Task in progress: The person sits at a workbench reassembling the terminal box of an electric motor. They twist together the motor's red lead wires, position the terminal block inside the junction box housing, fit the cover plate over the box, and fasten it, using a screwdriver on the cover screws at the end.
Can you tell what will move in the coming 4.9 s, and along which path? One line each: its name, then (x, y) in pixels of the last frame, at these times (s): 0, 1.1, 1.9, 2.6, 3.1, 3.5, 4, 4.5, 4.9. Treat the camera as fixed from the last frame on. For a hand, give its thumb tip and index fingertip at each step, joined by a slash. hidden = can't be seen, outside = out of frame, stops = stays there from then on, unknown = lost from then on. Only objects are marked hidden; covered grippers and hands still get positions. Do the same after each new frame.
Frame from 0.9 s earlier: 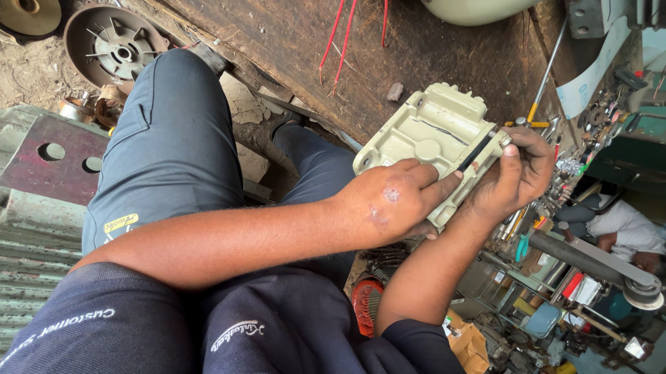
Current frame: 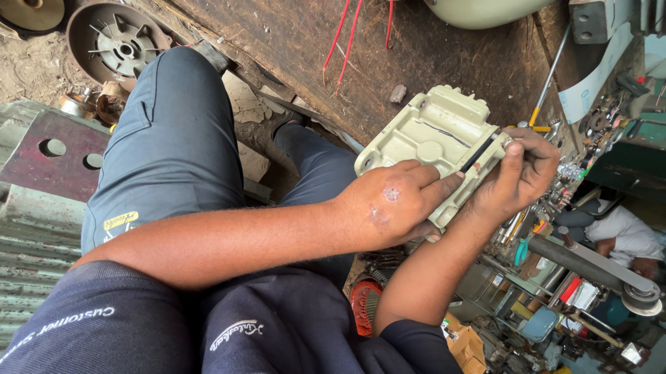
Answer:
left hand: (430, 243)/(460, 173) (429, 238)/(459, 169) (429, 233)/(461, 168) (428, 229)/(453, 146) (425, 224)/(451, 146) (425, 220)/(451, 145) (424, 214)/(451, 145) (423, 208)/(454, 147) (421, 205)/(449, 144)
right hand: (516, 149)/(523, 143) (510, 143)/(516, 142) (504, 143)/(513, 138) (502, 135)/(506, 133) (496, 128)/(501, 131) (494, 123)/(500, 125) (493, 113)/(496, 111) stops

